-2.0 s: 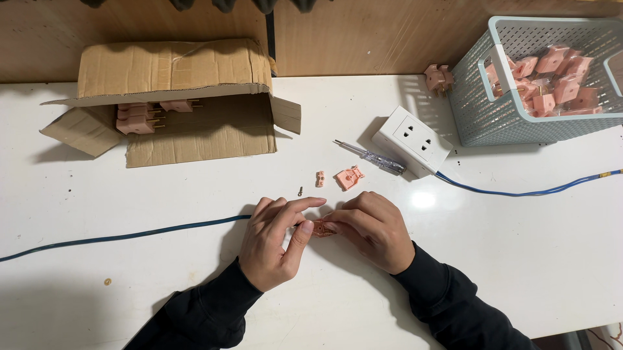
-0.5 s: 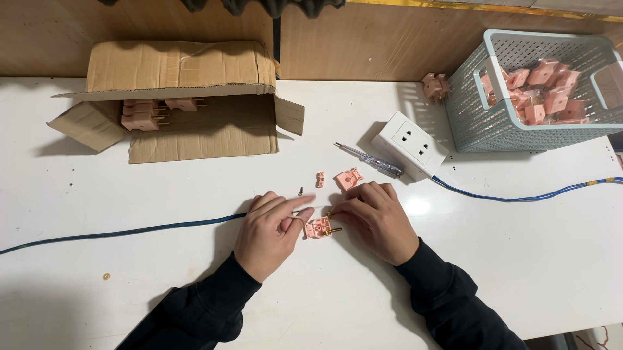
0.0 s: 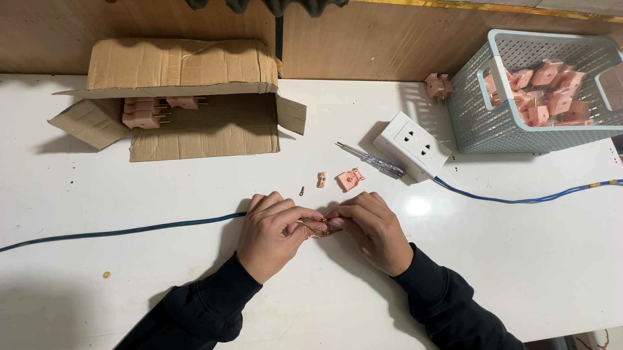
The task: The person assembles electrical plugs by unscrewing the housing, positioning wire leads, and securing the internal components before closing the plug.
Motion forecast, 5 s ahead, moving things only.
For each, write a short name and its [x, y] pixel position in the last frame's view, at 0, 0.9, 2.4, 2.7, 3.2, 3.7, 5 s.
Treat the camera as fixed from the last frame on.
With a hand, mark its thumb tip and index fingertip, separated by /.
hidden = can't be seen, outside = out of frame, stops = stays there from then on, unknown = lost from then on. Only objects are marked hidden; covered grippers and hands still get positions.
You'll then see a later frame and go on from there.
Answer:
brass plug pin: [327, 220] [326, 216] [335, 216] [331, 217] [327, 217] [338, 207] [338, 205]
left hand: [322, 225]/[319, 219] [321, 224]/[321, 221] [315, 215]/[316, 221] [316, 217]/[318, 219] [318, 217]/[320, 215] [312, 213]/[315, 213] [323, 223]/[327, 219]
right hand: [335, 220]/[332, 218] [336, 220]/[328, 216] [341, 217]/[334, 211] [337, 218]/[331, 212] [335, 219]/[328, 213] [345, 209]/[340, 204] [333, 220]/[341, 222]

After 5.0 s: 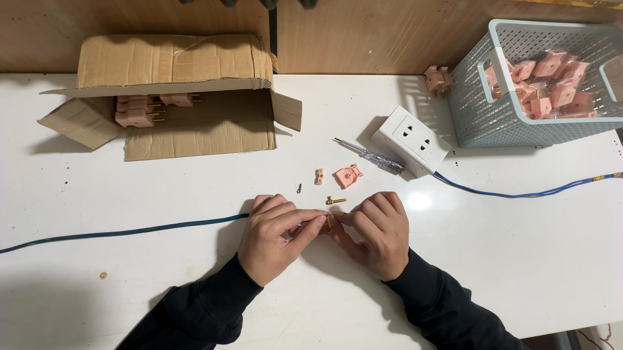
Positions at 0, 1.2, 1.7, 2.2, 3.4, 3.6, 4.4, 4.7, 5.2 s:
left hand: [321, 220]/[325, 215] [322, 224]/[328, 221] [316, 219]/[320, 227] [321, 225]/[320, 234] [328, 225]/[326, 226] [327, 224]/[327, 224] [324, 220]/[322, 229] stops
right hand: [331, 217]/[339, 219] [332, 223]/[329, 219] [332, 226]/[328, 220] [341, 228]/[328, 233] [338, 222]/[336, 215] [338, 222]/[340, 217] [340, 223]/[340, 208] [338, 223]/[338, 216] [345, 216]/[339, 212]

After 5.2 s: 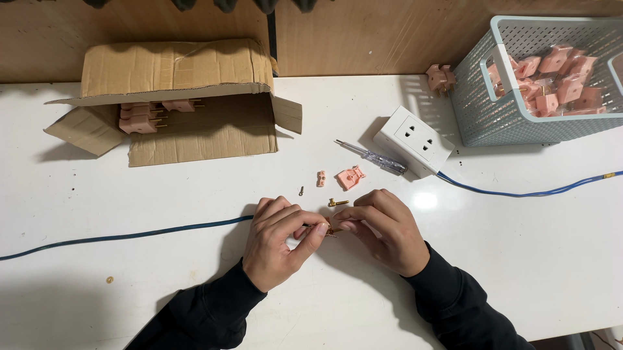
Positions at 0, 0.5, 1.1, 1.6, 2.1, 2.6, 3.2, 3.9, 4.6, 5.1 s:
brass plug pin: [338, 203] [338, 203] [338, 203] [338, 203] [338, 203] [339, 203] [327, 213] stops
left hand: [323, 223]/[323, 232] [316, 223]/[327, 217] [317, 221]/[317, 224] [314, 220]/[312, 232] [327, 226]/[326, 226] [309, 213]/[311, 192] [296, 220]/[316, 219] [322, 219]/[321, 216] stops
right hand: [346, 219]/[340, 214] [345, 223]/[340, 213] [337, 220]/[338, 216] [339, 217]/[337, 211] [335, 220]/[339, 214] [350, 199]/[339, 192] [339, 216]/[334, 208] [343, 215]/[333, 208] [341, 216]/[329, 208] [336, 221]/[328, 208]

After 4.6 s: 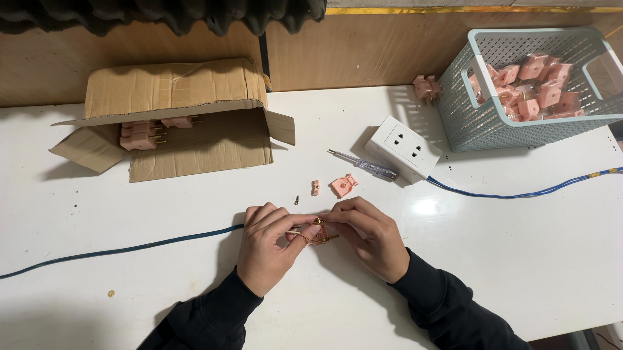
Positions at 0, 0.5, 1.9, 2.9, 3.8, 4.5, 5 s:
left hand: [316, 225]/[315, 223] [316, 227]/[313, 226] [309, 224]/[308, 231] [311, 246]/[315, 204] [309, 236]/[315, 229] [310, 234]/[318, 229] [308, 239]/[314, 220]
right hand: [335, 223]/[323, 215] [330, 227]/[321, 215] [332, 226]/[324, 219] [335, 227]/[321, 220] [336, 226]/[330, 221] [340, 226]/[326, 225] [351, 209]/[341, 200]

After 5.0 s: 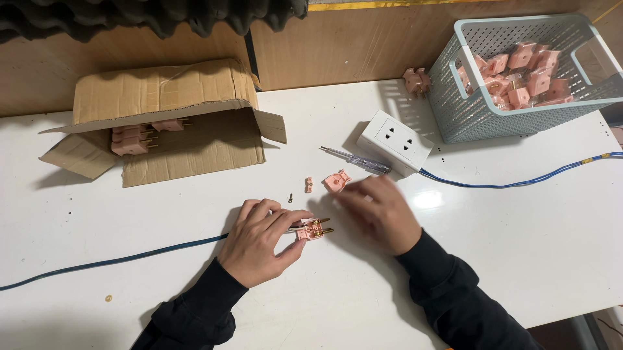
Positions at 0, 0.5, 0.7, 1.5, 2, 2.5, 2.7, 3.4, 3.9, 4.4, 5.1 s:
clear-handled tester screwdriver: [356, 159] [357, 163] [359, 162] [376, 178] [338, 205] [338, 209] [338, 210] [335, 212] [320, 217] stops
left hand: [303, 236]/[308, 218] [307, 236]/[311, 222] [308, 235]/[308, 224] [305, 235]/[306, 230] [307, 236]/[299, 236] stops
right hand: [345, 205]/[334, 197] [371, 170]/[372, 164] [371, 168]/[372, 166] [370, 182]/[375, 167] [339, 211]/[342, 188] [338, 216]/[340, 199] [338, 217]/[339, 200] [331, 223]/[341, 194] [325, 226]/[316, 208] [326, 215]/[316, 203] [321, 222]/[314, 213]

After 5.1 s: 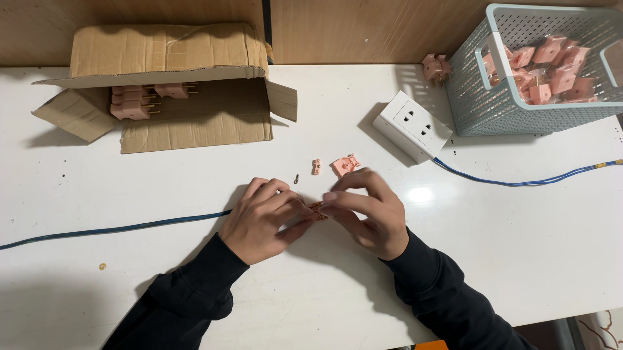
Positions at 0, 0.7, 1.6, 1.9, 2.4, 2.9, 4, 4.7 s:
clear-handled tester screwdriver: [329, 201] [331, 201] [330, 201] [331, 201] [334, 198] [334, 198] [329, 198] [390, 148]
left hand: [312, 219]/[306, 218] [311, 219]/[304, 219] [311, 220]/[303, 218] [311, 220]/[303, 219] [311, 219]/[303, 218] [311, 219]/[304, 218] [311, 219]/[303, 218] [311, 218]/[314, 206]
right hand: [330, 206]/[325, 195] [334, 215]/[325, 186] [330, 205]/[327, 186] [327, 209]/[327, 186] [335, 198]/[330, 178] [340, 205]/[328, 178] [329, 200]/[326, 182] [397, 149]/[419, 152]

